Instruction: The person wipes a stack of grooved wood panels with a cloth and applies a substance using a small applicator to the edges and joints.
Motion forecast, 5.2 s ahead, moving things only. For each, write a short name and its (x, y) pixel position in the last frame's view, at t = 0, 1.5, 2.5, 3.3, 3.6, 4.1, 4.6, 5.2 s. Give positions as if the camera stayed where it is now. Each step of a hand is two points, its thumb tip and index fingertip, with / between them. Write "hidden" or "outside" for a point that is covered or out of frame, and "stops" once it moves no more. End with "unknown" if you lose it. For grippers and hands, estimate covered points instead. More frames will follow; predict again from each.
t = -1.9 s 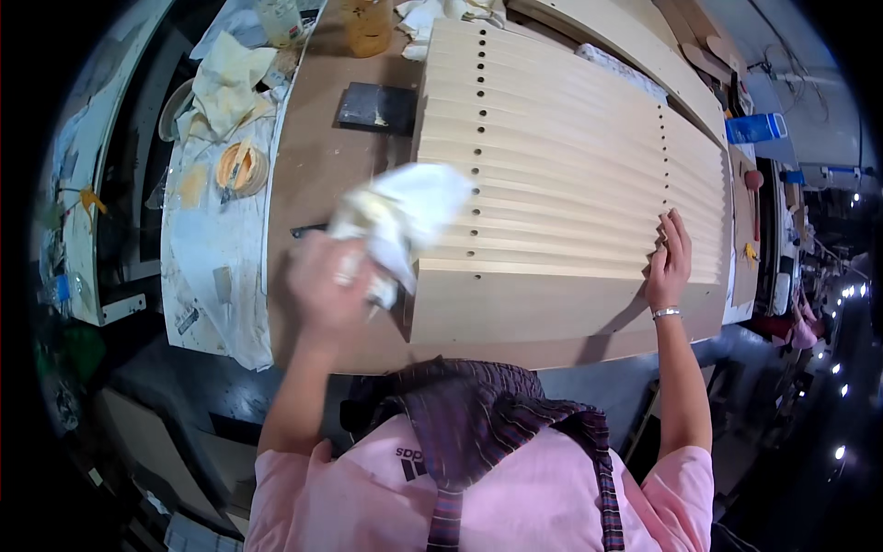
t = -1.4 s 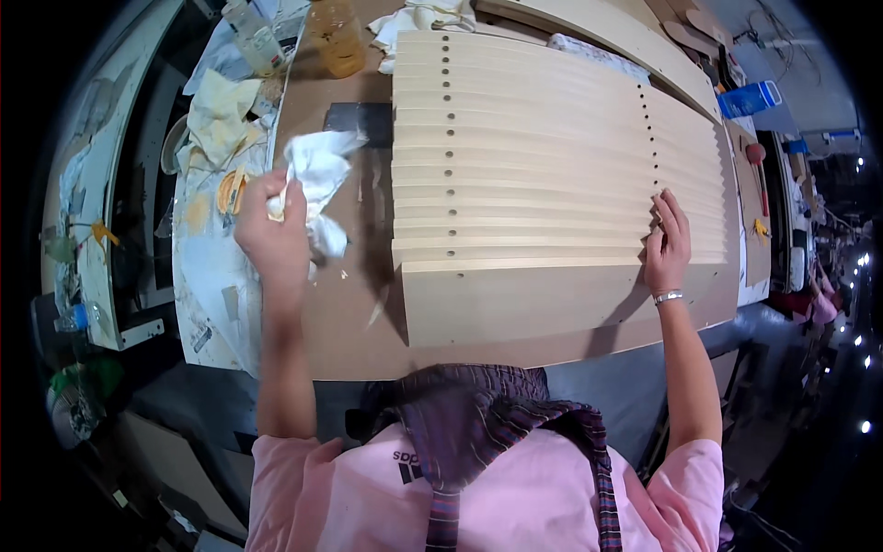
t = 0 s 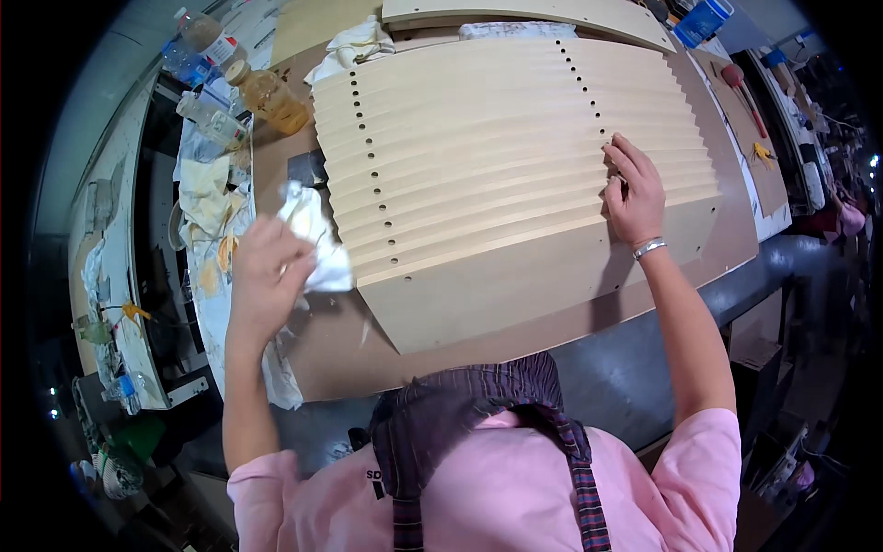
white wiping cloth: (315, 237) (347, 131) (350, 61) (273, 153) (301, 143) (310, 181) (363, 161) (270, 198)
left hand: (314, 264)/(313, 254) (404, 161)/(413, 147) (339, 35)/(354, 19) (278, 145)/(272, 133) (300, 146)/(296, 136) (320, 203)/(305, 201) (395, 195)/(415, 180) (281, 205)/(274, 190)
right hand: (617, 177)/(611, 149) (617, 178)/(608, 147) (619, 184)/(610, 151) (625, 181)/(612, 149) (626, 183)/(613, 150) (632, 185)/(617, 151) (629, 181)/(613, 147) (636, 177)/(618, 145)

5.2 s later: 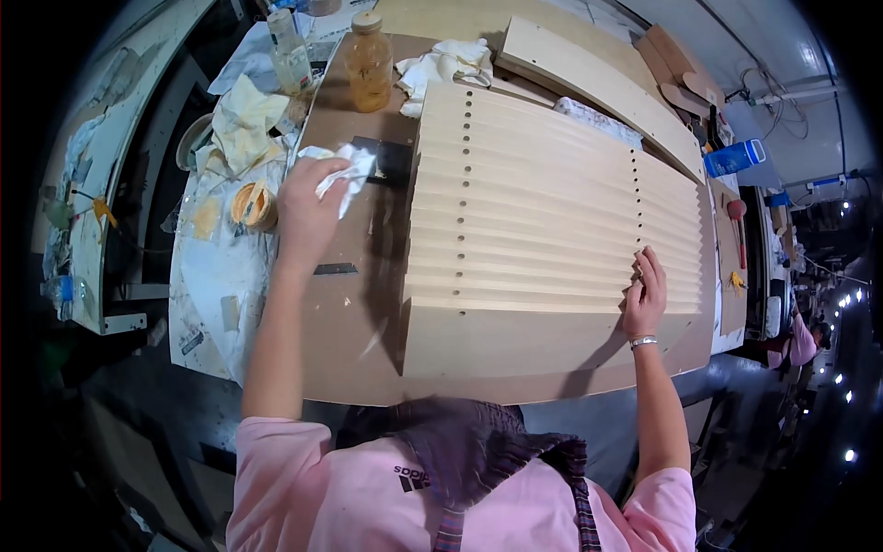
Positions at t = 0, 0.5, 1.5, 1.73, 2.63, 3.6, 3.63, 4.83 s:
white wiping cloth: (342, 171) (359, 300) (359, 300) (359, 300) (359, 300) (359, 300) (359, 300) (460, 193)
narrow metal putty spatula: (248, 206) (251, 202) (395, 189) (396, 189) (394, 204) (220, 254) (222, 253) (218, 239)
left hand: (343, 183)/(344, 164) (272, 224)/(269, 221) (377, 208)/(377, 202) (379, 206)/(378, 202) (377, 222)/(375, 216) (218, 269)/(214, 269) (218, 268)/(215, 268) (457, 227)/(479, 218)

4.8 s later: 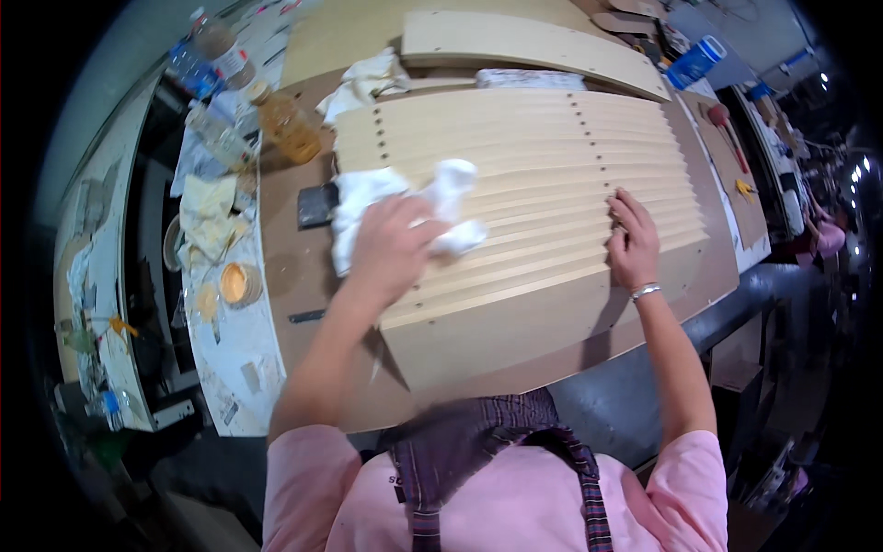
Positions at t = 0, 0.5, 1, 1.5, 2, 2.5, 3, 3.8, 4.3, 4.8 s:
white wiping cloth: (403, 210) (443, 172) (648, 170) (621, 168) (580, 174) (575, 176) (585, 180) stops
left hand: (414, 241)/(432, 226) (418, 202)/(414, 162) (649, 198)/(656, 168) (615, 181)/(622, 155) (567, 204)/(580, 186) (561, 208)/(572, 184) (311, 204)/(291, 195) (306, 210)/(303, 212) (233, 317)/(237, 315) (255, 365)/(243, 363)
right hand: (626, 231)/(615, 202) (617, 230)/(617, 207) (656, 282)/(667, 255) (706, 227)/(688, 213) (683, 218)/(665, 205) (714, 211)/(681, 194) (687, 159)/(659, 151) (688, 166)/(657, 170) (730, 259)/(709, 254) (680, 227)/(660, 205)

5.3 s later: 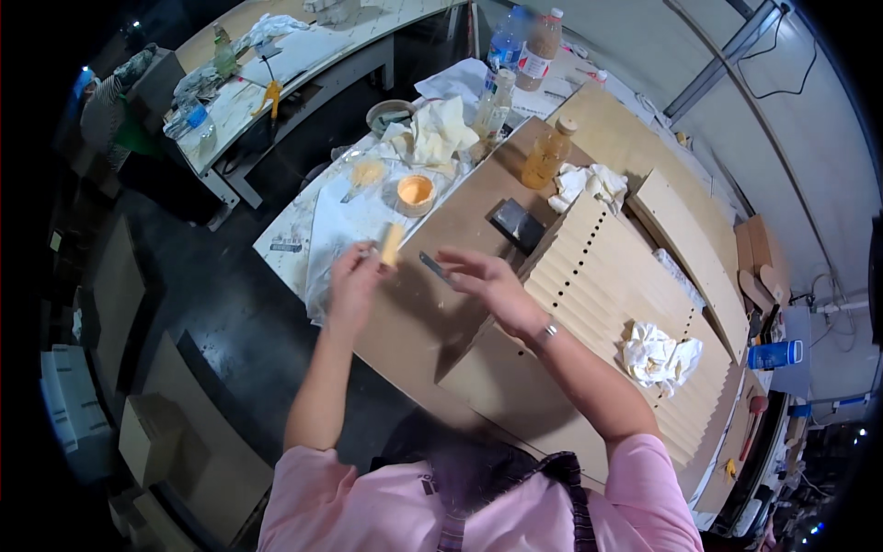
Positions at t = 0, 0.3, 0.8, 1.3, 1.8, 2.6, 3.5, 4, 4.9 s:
narrow metal putty spatula: (353, 190) (353, 190) (353, 190) (346, 184) (401, 190) (397, 190) (395, 189) (404, 196) (404, 193)
small flat plastic scraper: (389, 246) (440, 247) (488, 216) (448, 208) (440, 210) (431, 197) (433, 205) (431, 203) (474, 216)
left hand: (371, 251)/(378, 243) (420, 257)/(434, 258) (359, 212)/(358, 209) (337, 191)/(335, 192) (395, 191)/(396, 190) (375, 195)/(376, 197) (379, 188)/(377, 189) (388, 209)/(390, 213) (387, 202)/(383, 199)
right hand: (456, 275)/(442, 257) (448, 246)/(428, 235) (492, 215)/(481, 214) (449, 211)/(445, 213) (447, 209)/(445, 213) (443, 197)/(434, 202) (447, 203)/(434, 210) (441, 200)/(432, 206) (478, 219)/(467, 224)

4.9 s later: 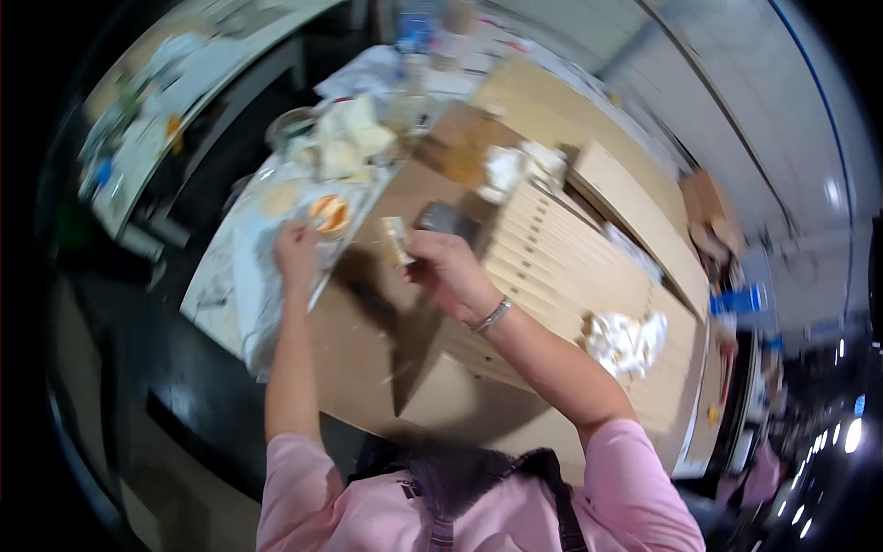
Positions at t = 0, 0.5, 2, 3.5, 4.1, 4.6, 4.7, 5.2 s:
white wiping cloth: (624, 342) (624, 342) (620, 325) stops
narrow metal putty spatula: (323, 218) (375, 248) hidden hidden hidden hidden hidden hidden
small flat plastic scraper: (397, 240) (643, 370) (674, 402) (688, 368) (669, 357) (658, 347) (666, 351) (673, 341)
left hand: (309, 229)/(304, 227) (450, 270)/(453, 248) (615, 351)/(630, 325) (620, 356)/(634, 329) stops
right hand: (403, 243)/(392, 250) (640, 387)/(639, 372) (675, 406)/(681, 395) (688, 375)/(690, 365) (674, 363)/(675, 353) (663, 355)/(663, 351) (669, 360)/(668, 356) (676, 349)/(677, 342)

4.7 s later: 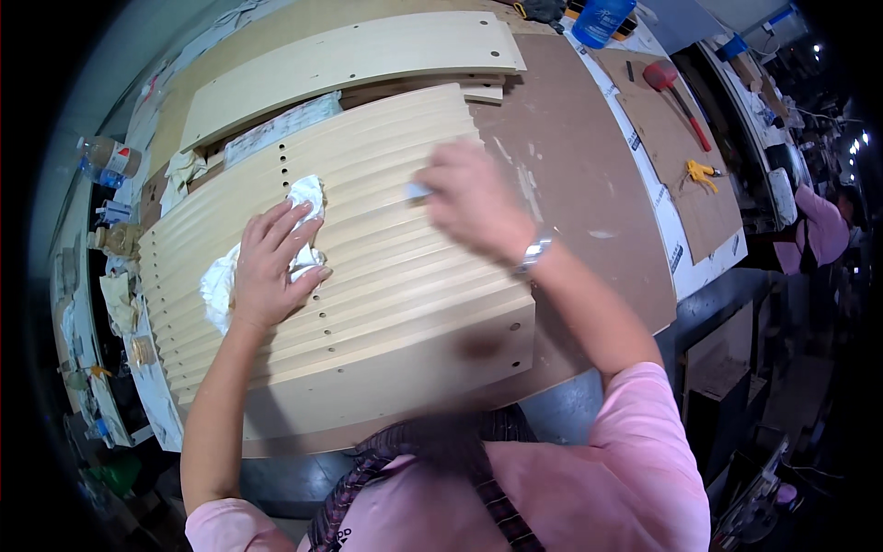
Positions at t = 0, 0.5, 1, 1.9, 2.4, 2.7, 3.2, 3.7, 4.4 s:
small flat plastic scraper: (417, 190) (397, 174) (485, 140) (413, 142) (405, 109) (472, 82) (480, 82) (468, 89) (485, 107)
right hand: (439, 196)/(431, 192) (423, 176)/(412, 167) (504, 148)/(489, 132) (444, 145)/(434, 135) (428, 113)/(428, 100) (477, 89)/(478, 83) (486, 84)/(478, 70) (478, 95)/(467, 84) (493, 112)/(489, 95)

